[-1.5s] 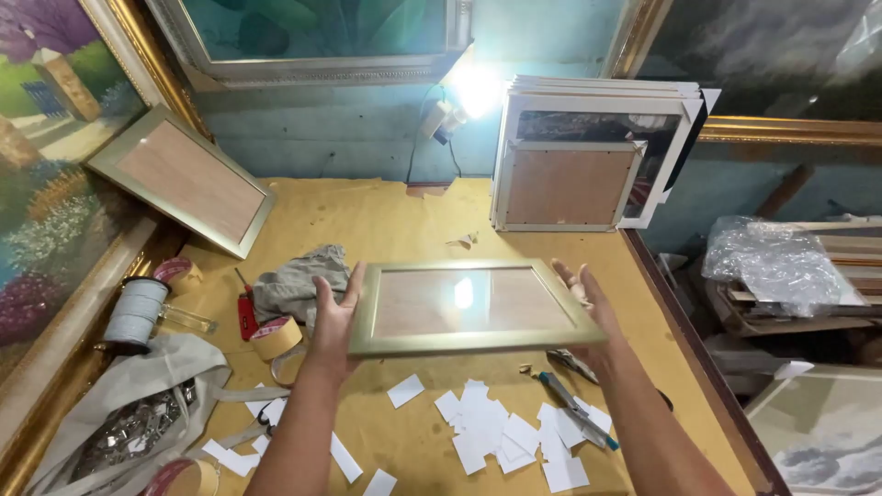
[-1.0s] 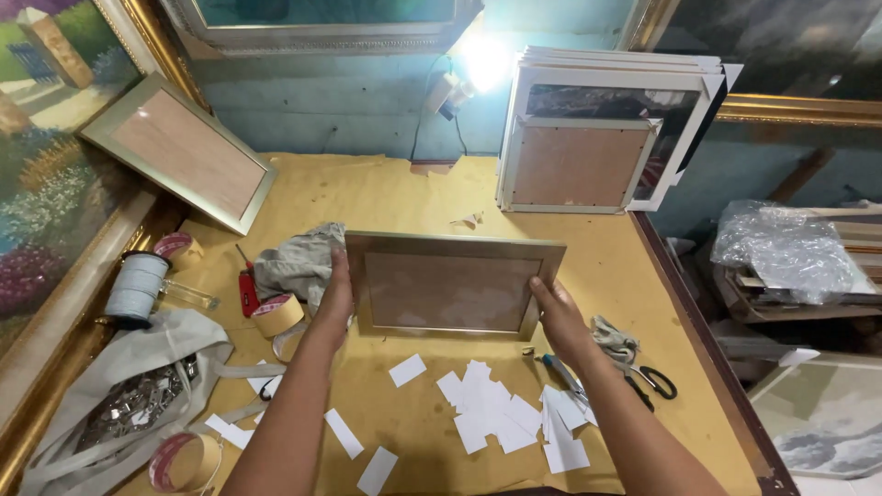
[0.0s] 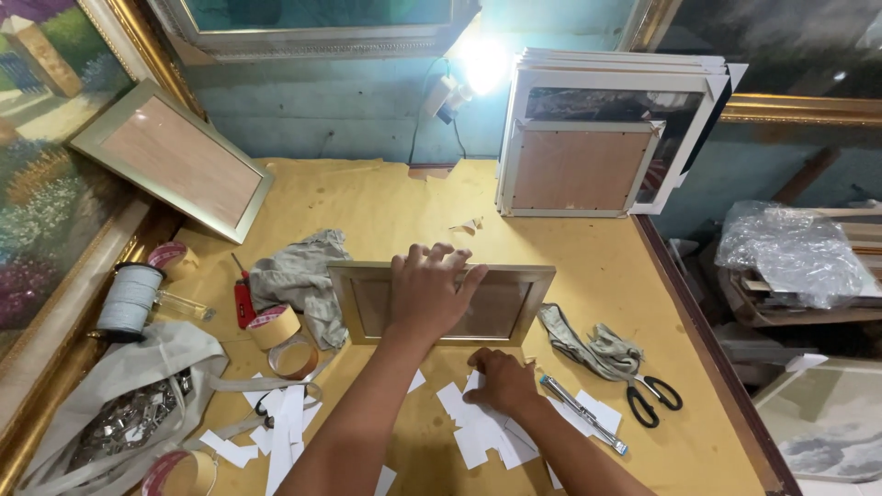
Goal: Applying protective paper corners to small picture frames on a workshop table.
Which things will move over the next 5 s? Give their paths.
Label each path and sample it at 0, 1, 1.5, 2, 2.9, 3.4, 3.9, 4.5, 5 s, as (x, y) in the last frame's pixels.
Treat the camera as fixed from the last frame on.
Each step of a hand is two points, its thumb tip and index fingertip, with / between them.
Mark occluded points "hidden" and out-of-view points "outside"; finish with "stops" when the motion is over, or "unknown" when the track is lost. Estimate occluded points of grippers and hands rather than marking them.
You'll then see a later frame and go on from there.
small gold picture frame: (441, 303) (452, 305) (448, 303) (445, 303) (444, 302) (450, 304) (456, 300) (461, 296) (465, 307)
blue and metal stapler: (582, 413) (582, 413) (582, 413) (582, 413) (582, 413) (582, 413) (582, 413) (582, 413) (618, 402)
white paper corner piece: (475, 383) (547, 281) (547, 279) (546, 281) (548, 283) (548, 281) (550, 274) (551, 274) (557, 294)
left hand: (482, 268)/(467, 257) (543, 292)/(532, 275) (545, 285)/(529, 275) (542, 285)/(536, 274) (542, 299)/(540, 270) (549, 288)/(539, 274) (555, 280)/(538, 268) (567, 277)/(566, 272) (563, 294)/(554, 288)
right hand: (467, 401)/(474, 369) (558, 289)/(560, 287) (557, 288)/(561, 292) (553, 289)/(557, 289) (554, 291)/(559, 285) (558, 292)/(559, 286) (551, 311)/(576, 280) (555, 285)/(547, 273) (569, 391)/(580, 385)

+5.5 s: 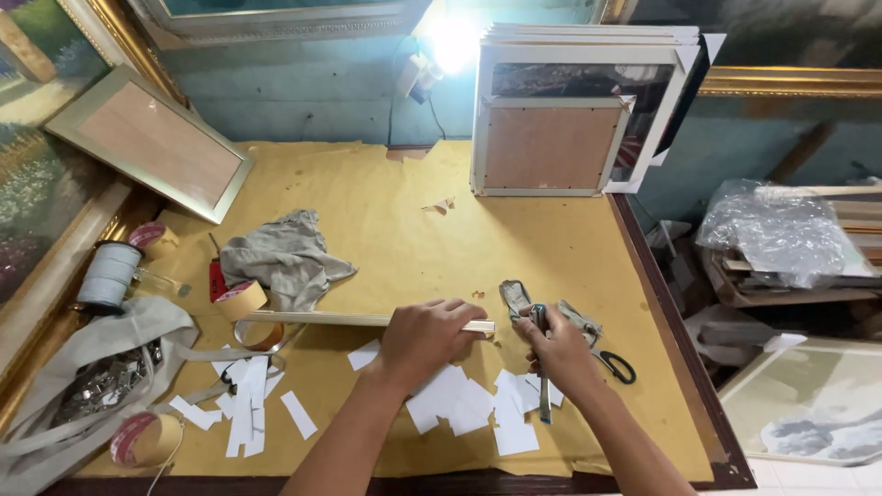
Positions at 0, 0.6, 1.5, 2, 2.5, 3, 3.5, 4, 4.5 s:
small gold picture frame: (375, 322) (367, 357) (365, 358) (357, 342) (365, 311) (367, 301) (373, 292) (378, 287) (378, 287)
blue and metal stapler: (543, 358) (540, 394) (536, 390) (508, 363) (511, 335) (512, 311) (520, 324) (515, 300) (503, 305)
white paper corner piece: (478, 327) (473, 389) (473, 394) (462, 363) (459, 322) (465, 312) (473, 297) (476, 282) (471, 283)
left hand: (483, 336)/(481, 318) (455, 392)/(475, 378) (458, 398)/(474, 378) (456, 370)/(463, 352) (468, 333)/(467, 318) (469, 318)/(457, 310) (469, 302)/(463, 293) (469, 292)/(466, 280) (470, 299)/(458, 275)
right hand: (519, 321)/(522, 317) (496, 394)/(491, 346) (485, 388)/(477, 366) (488, 368)/(480, 333) (483, 331)/(482, 325) (483, 316)/(483, 311) (484, 299)/(484, 292) (483, 296)/(489, 283) (481, 292)/(475, 283)

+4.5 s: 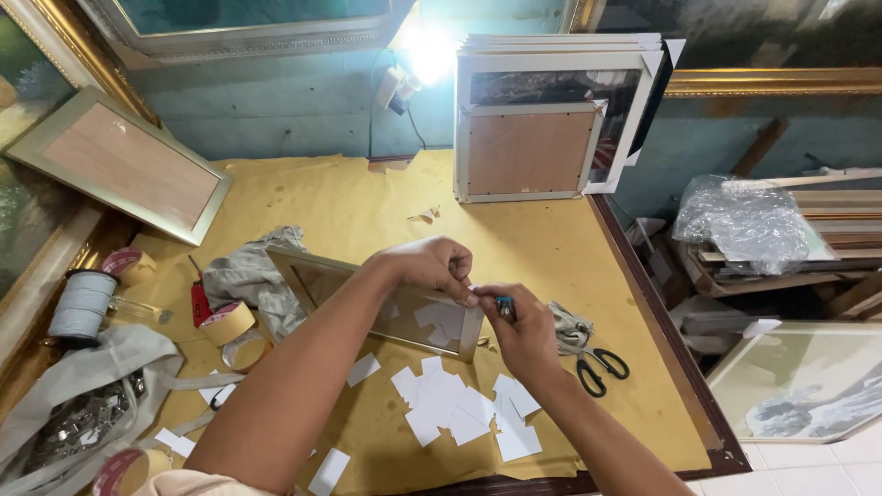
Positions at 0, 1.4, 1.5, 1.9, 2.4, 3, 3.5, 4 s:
small gold picture frame: (379, 302) (348, 352) (348, 354) (347, 358) (348, 355) (350, 353) (395, 310) (448, 262)
blue and metal stapler: (510, 313) (516, 352) (518, 352) (513, 366) (512, 365) (483, 355) (522, 306) (582, 279)
white paper corner piece: (473, 292) (461, 369) (461, 372) (459, 380) (460, 378) (456, 369) (494, 296) (565, 266)
left hand: (472, 308)/(458, 285) (457, 375)/(457, 354) (456, 382)/(458, 359) (453, 387)/(457, 365) (454, 387)/(456, 366) (455, 378)/(439, 362) (439, 302)/(425, 276) (400, 272)/(351, 261)
right hand: (483, 300)/(477, 291) (499, 320)/(497, 349) (493, 331)/(488, 339) (464, 388)/(449, 343) (457, 384)/(448, 347) (454, 377)/(451, 343) (497, 302)/(490, 285) (569, 267)/(562, 259)

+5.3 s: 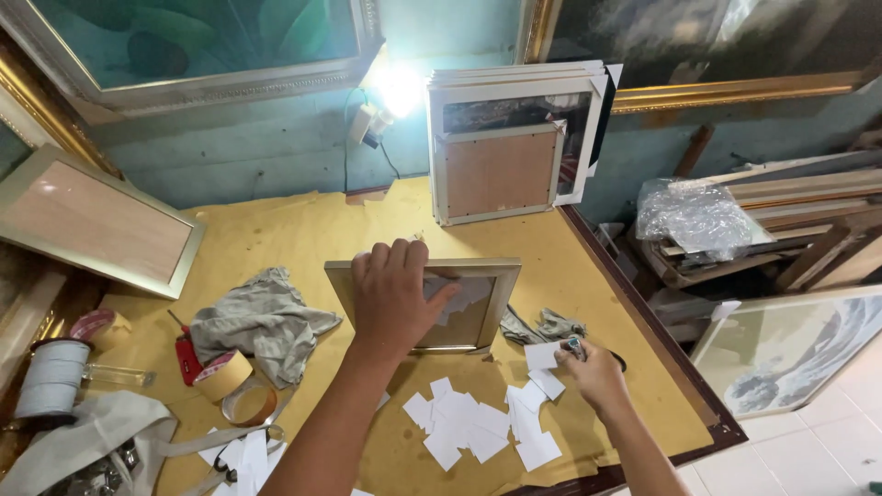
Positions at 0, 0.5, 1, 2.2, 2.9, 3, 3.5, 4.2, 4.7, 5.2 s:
small gold picture frame: (425, 303) (434, 296) (437, 279) (428, 266) (424, 299) (423, 307) (416, 348) (411, 358) (410, 348) (413, 298)
blue and metal stapler: (579, 353) (561, 286) (546, 260) (528, 253) (563, 318) (567, 321) (567, 358) (558, 363) (536, 334) (533, 288)
white paper corner piece: (484, 350) (494, 342) (500, 324) (492, 309) (483, 308) (481, 308) (474, 308) (476, 313) (482, 329) (488, 346)
white paper corner piece: (542, 355) (515, 264) (509, 233) (501, 222) (512, 274) (513, 288) (506, 363) (503, 377) (498, 353) (489, 296)
left hand: (458, 287)/(421, 255) (485, 294)/(488, 249) (507, 249)/(494, 235) (502, 228)/(495, 212) (516, 282)/(513, 277) (521, 298)/(516, 288) (488, 363)/(503, 348) (492, 382)/(501, 361) (495, 357)/(501, 346) (480, 307)/(481, 293)
right hand: (555, 353)/(571, 342) (533, 271)/(530, 273) (521, 241)/(524, 249) (503, 239)/(507, 235) (541, 268)/(548, 288) (543, 276)/(557, 295) (522, 375)/(510, 326) (512, 381)/(500, 344) (508, 361)/(504, 321) (505, 297)/(502, 291)

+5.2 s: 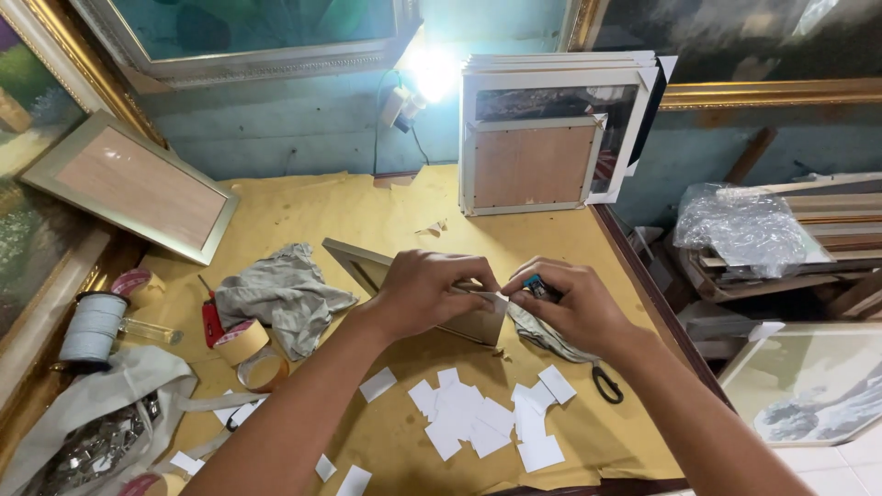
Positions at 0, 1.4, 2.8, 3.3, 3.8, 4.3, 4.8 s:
small gold picture frame: (418, 291) (438, 254) (441, 247) (436, 255) (423, 274) (404, 294) (402, 298)
blue and metal stapler: (543, 292) (532, 252) (539, 239) (554, 281) (538, 271) (527, 307) (525, 312)
white paper corner piece: (489, 347) (483, 322) (486, 318) (482, 322) (486, 328) hidden hidden
white paper corner piece: (493, 296) (511, 231) (516, 224) (509, 238) (495, 284) (481, 318) (479, 326)
left hand: (485, 306)/(487, 292) (504, 230)/(506, 225) (503, 216)/(513, 210) (502, 227)/(510, 218) (484, 279)/(493, 264) (468, 314)/(475, 310) (466, 319)/(472, 316)
right hand: (513, 298)/(510, 292) (514, 243)/(512, 217) (517, 230)/(519, 218) (548, 234)/(529, 233) (517, 288)/(519, 255) (486, 334)/(471, 293) (481, 333)/(474, 301)

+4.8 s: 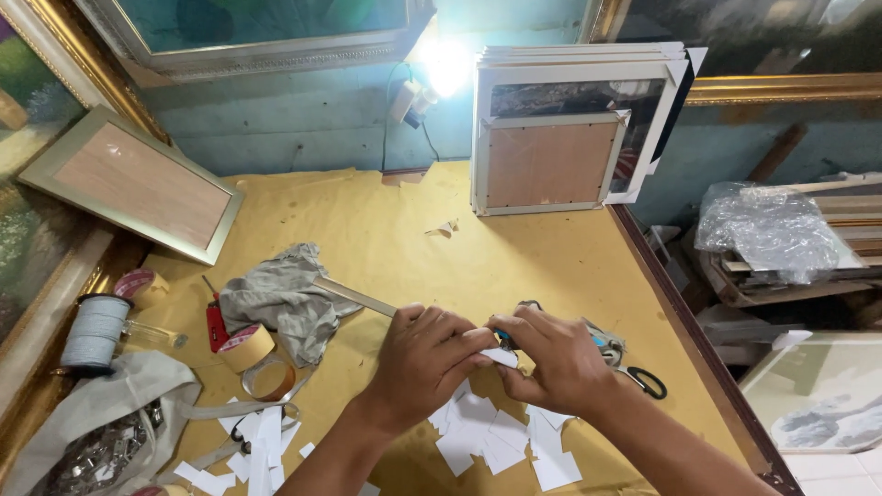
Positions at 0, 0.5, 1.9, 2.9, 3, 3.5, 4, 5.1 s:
small gold picture frame: (413, 324) (412, 326) (500, 279) (448, 316) (447, 315) (448, 311) stops
blue and metal stapler: (549, 340) (546, 342) (641, 299) (590, 373) (600, 360) (593, 358) (582, 342) (562, 329)
white paper corner piece: hidden hidden (482, 350) (374, 342) (375, 341) (377, 337) (384, 332) (384, 334)
white paper corner piece: (499, 357) (498, 359) (621, 282) (530, 360) (530, 359) stops
white paper corner piece: (573, 395) (573, 395) (573, 395) (567, 401) (579, 370) (612, 295) (562, 302) (560, 282)
left hand: (484, 349)/(490, 345) (486, 352)/(483, 351) (473, 270)/(437, 256) (486, 309)/(480, 293) (500, 310)/(482, 291) (563, 293)/(535, 295) (552, 319)/(552, 291) (562, 288)/(538, 290)
right hand: (499, 362)/(492, 326) (498, 359)/(491, 336) (623, 286)/(617, 273) (569, 372)/(572, 378) (580, 359)/(582, 358) (618, 308)/(617, 316) (565, 311)/(569, 310) (552, 325)/(579, 289)

